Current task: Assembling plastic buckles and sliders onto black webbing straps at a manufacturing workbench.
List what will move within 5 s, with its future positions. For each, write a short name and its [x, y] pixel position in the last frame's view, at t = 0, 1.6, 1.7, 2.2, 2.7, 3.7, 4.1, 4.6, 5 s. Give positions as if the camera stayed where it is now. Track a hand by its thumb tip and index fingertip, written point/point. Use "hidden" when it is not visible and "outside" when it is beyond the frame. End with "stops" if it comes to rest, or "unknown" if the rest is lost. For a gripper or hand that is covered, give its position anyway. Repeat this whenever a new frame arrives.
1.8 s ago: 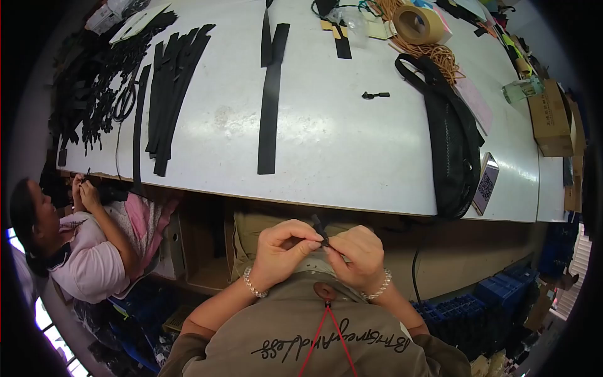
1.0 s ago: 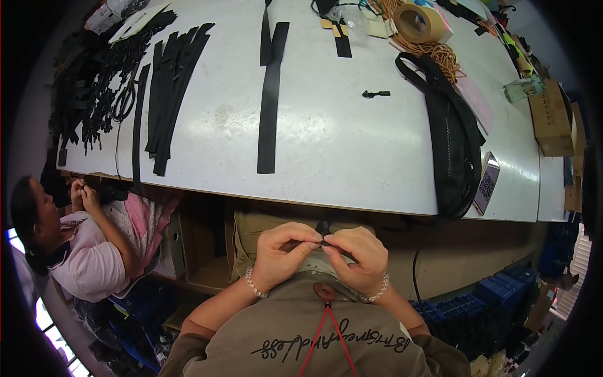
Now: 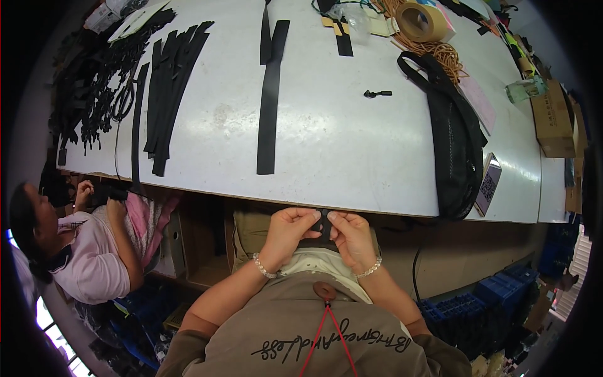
black zipper strip with slider: [323, 226] [327, 230] [327, 230] [327, 235] [327, 229] [328, 237] stops
left hand: [316, 215]/[319, 216] [318, 237]/[320, 232] [319, 237]/[320, 233] [318, 240]/[319, 239] [319, 233]/[320, 225] [326, 244]/[327, 235] [319, 244]/[321, 241] stops
right hand: [333, 216]/[331, 215] [337, 235]/[340, 231] [337, 235]/[340, 232] [335, 241]/[337, 236] [331, 236]/[334, 227] [332, 242]/[333, 238] [332, 245]/[334, 239] [330, 249]/[332, 242] [329, 248]/[331, 244]

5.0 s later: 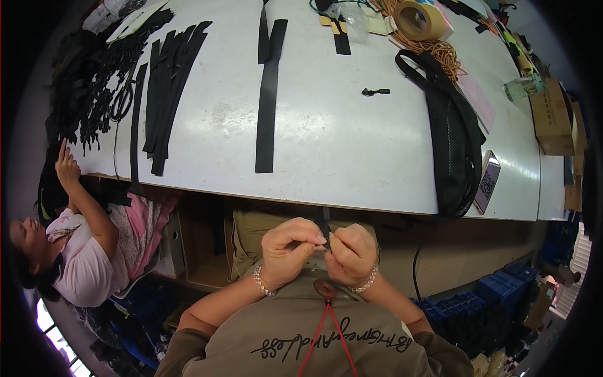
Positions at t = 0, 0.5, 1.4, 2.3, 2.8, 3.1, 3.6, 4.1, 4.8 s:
left hand: [318, 242]/[320, 241] [319, 242]/[319, 240] [320, 247]/[326, 238] [317, 243]/[317, 239] [317, 235]/[320, 232] stops

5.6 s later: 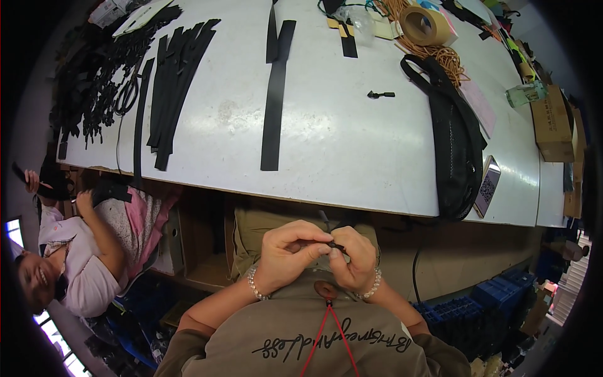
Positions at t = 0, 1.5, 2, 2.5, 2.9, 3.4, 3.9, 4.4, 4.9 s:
black zipper strip with slider: [334, 245] [322, 236] [327, 236] [330, 234] [333, 232] [337, 230] [340, 239] [335, 243] [333, 242]
left hand: [324, 249]/[327, 239] [320, 245]/[322, 236] [315, 245]/[317, 242] [317, 246]/[319, 236] outside outside [332, 244]/[331, 236] [325, 249]/[324, 246] [323, 247]/[323, 242]

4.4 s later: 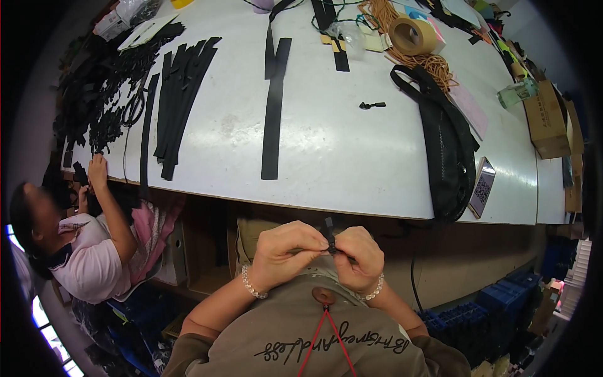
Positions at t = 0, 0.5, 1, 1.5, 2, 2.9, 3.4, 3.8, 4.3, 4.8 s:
black zipper strip with slider: [332, 244] [330, 244] [331, 248] [331, 250] [332, 250] [317, 243] [321, 249] [319, 241] stops
left hand: [322, 250]/[321, 247] [320, 248]/[320, 244] [319, 251]/[322, 247] [321, 254]/[322, 251] [323, 252]/[324, 244] [313, 236]/[312, 229] [318, 243]/[317, 239] [315, 240]/[312, 235] [318, 251]/[318, 240] [319, 253]/[318, 246]
right hand: [337, 250]/[338, 245] [335, 249]/[337, 244] [336, 251]/[340, 242] [335, 256]/[336, 247] [335, 255]/[335, 244] [328, 235]/[325, 221] [326, 246]/[327, 237] [327, 246]/[330, 237] [328, 248]/[332, 242] [328, 252]/[329, 248]

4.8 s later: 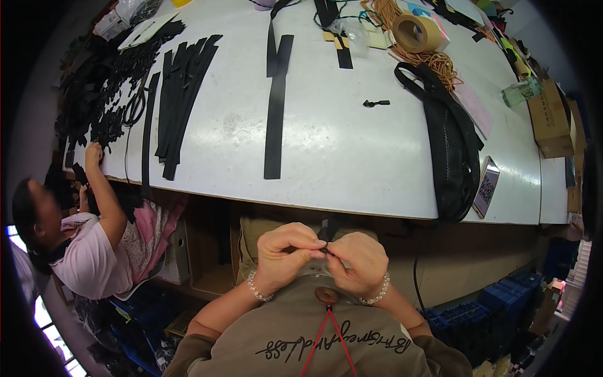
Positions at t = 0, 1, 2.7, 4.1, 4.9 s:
black zipper strip with slider: [325, 244] [327, 245] [330, 231] [329, 229] [335, 231]
left hand: [322, 252]/[321, 245] [320, 249]/[319, 240] [324, 217]/[326, 217] [322, 222]/[325, 221] [331, 239]/[335, 226]
right hand: [332, 251]/[333, 248] [333, 248]/[335, 243] [340, 218]/[339, 220] [336, 223]/[335, 223] [340, 236]/[340, 230]

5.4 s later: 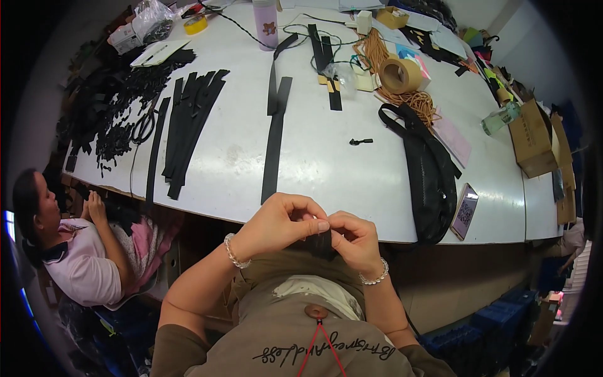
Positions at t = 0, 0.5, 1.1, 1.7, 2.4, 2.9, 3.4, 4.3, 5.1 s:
black zipper strip with slider: [322, 240] [326, 235] [323, 238] [317, 239] [324, 234] [317, 227] [296, 222] [174, 129] [297, 164]
left hand: [325, 226]/[323, 226] [331, 205]/[333, 208] [321, 204]/[321, 210] [308, 195]/[310, 204] [320, 222]/[322, 214] [317, 207]/[318, 212] [287, 199]/[288, 201] [182, 65]/[182, 69] [305, 124]/[303, 127]
right hand: [326, 236]/[320, 226] [329, 219]/[330, 215] [321, 217]/[318, 215] [327, 248]/[325, 248] [324, 243]/[321, 234] [320, 235]/[320, 234] [309, 241]/[307, 237] [311, 249]/[307, 244] [301, 185]/[293, 182]

